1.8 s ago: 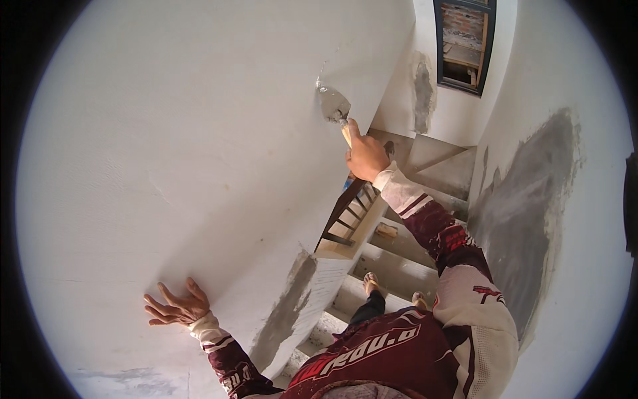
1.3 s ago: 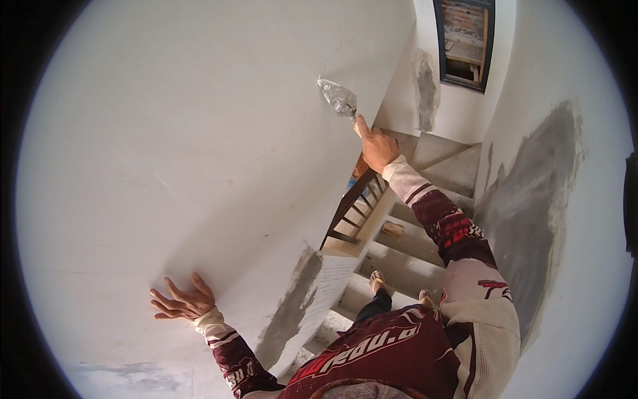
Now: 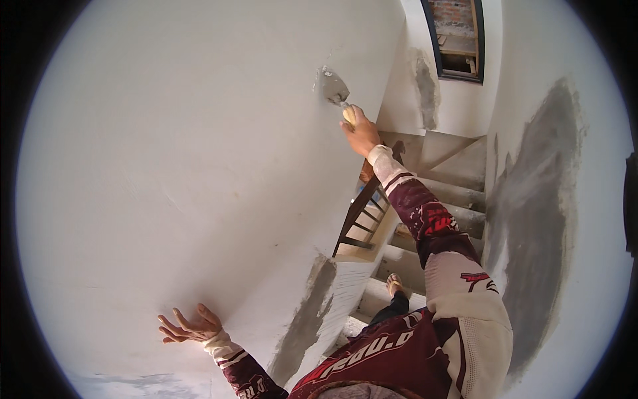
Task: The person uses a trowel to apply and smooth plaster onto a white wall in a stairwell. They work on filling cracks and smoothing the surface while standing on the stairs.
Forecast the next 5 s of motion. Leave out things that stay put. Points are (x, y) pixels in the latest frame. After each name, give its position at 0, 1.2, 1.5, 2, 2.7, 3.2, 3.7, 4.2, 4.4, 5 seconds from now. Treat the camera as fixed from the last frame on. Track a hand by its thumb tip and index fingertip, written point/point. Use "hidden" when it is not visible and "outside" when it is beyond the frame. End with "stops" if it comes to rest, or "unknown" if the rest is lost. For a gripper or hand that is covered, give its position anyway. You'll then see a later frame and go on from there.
pointed metal trowel with wooden handle: (339, 96) (326, 90) (345, 73) (348, 77) (345, 93) (351, 87) (353, 82) (357, 79) (355, 82) (353, 82)
right hand: (343, 123)/(353, 106) (330, 119)/(337, 106) (344, 92)/(348, 87) (346, 99)/(352, 91) (352, 117)/(354, 109) (360, 105)/(363, 94) (363, 100)/(366, 84) (370, 102)/(369, 82) stops

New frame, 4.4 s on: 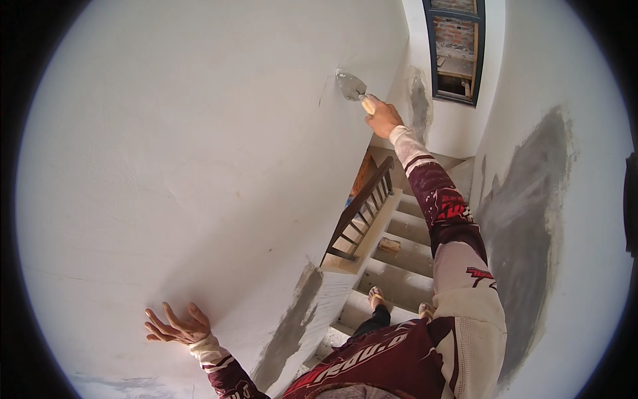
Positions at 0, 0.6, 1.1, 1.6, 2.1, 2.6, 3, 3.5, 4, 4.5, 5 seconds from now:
pointed metal trowel with wooden handle: (357, 94) (356, 95) (354, 95) (352, 98) (351, 109) (348, 117) (348, 126) (351, 116) (347, 115) (339, 131) (337, 131)
right hand: (368, 116)/(368, 95) (366, 117)/(369, 96) (364, 116)/(364, 103) (364, 124)/(365, 100) (364, 141)/(364, 113) (362, 152)/(362, 122) (361, 155)/(365, 131) (356, 143)/(365, 134) (353, 141)/(363, 137) (347, 159)/(357, 152) (334, 162)/(342, 161)

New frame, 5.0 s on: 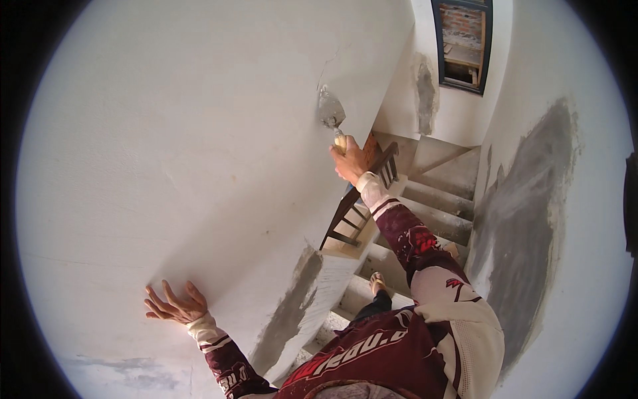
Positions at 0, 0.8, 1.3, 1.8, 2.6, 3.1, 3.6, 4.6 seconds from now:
pointed metal trowel with wooden handle: (334, 118) (339, 107) (341, 106) (338, 112) (335, 116) (335, 118) (332, 123) (331, 130)
right hand: (330, 148)/(339, 147) (341, 129)/(348, 132) (348, 132)/(356, 126) (346, 140)/(354, 131) (342, 145)/(349, 137) (341, 149)/(350, 137) (340, 153)/(348, 143) (340, 162)/(349, 148)

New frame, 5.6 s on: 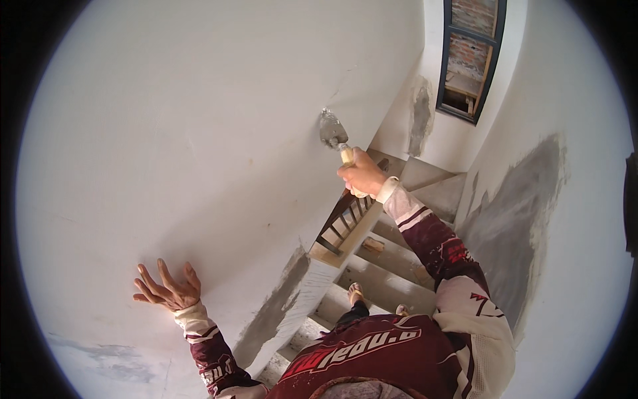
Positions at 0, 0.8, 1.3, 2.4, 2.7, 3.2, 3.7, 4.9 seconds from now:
pointed metal trowel with wooden handle: (338, 141) (335, 140) (335, 145) (340, 119) (348, 115) (350, 110) (354, 111) (352, 120)
right hand: (341, 170)/(347, 163) (337, 170)/(343, 163) (341, 178)/(352, 167) (337, 149)/(345, 146) (341, 142)/(348, 140) (351, 137)/(359, 133) (358, 139)/(366, 130) (357, 153)/(366, 140)

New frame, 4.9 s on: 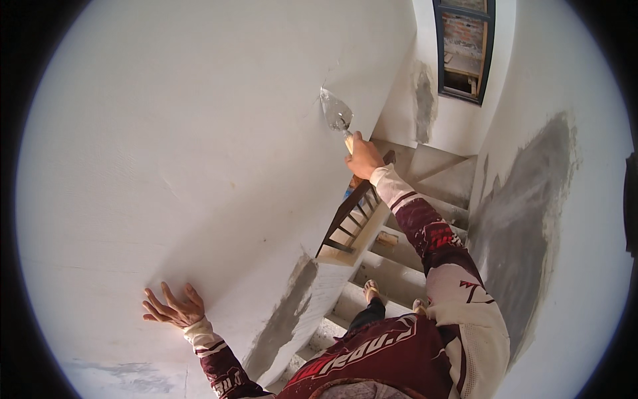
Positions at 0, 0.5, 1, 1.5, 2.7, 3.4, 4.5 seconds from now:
pointed metal trowel with wooden handle: (341, 122) (338, 124) (340, 115) (337, 113) (340, 120) (324, 144) (325, 159)
right hand: (350, 155)/(358, 141) (348, 157)/(356, 143) (342, 136)/(348, 135) (344, 128)/(340, 134) (345, 135)/(348, 142) (327, 171)/(337, 163) (325, 194)/(336, 187)

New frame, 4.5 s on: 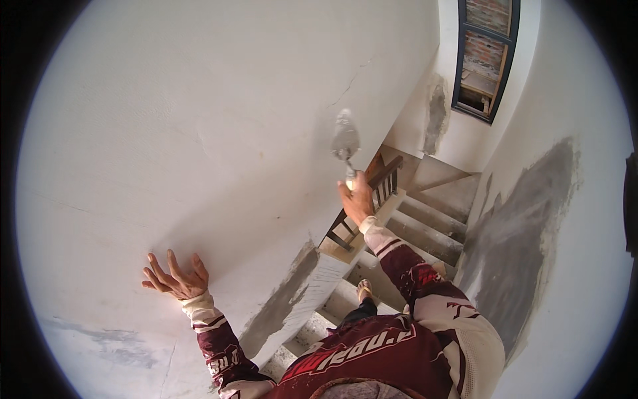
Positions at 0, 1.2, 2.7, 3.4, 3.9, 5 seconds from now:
pointed metal trowel with wooden handle: (347, 150) (357, 145) (349, 150) (349, 152) (347, 153) (338, 163)
left hand: (192, 253)/(167, 248) (160, 313)/(136, 318) (162, 308)/(137, 312) stops
right hand: (342, 183)/(353, 178) (354, 164)/(363, 166) (351, 175)/(358, 167) (349, 180)/(358, 170) (346, 183)/(355, 171) (337, 191)/(345, 185)

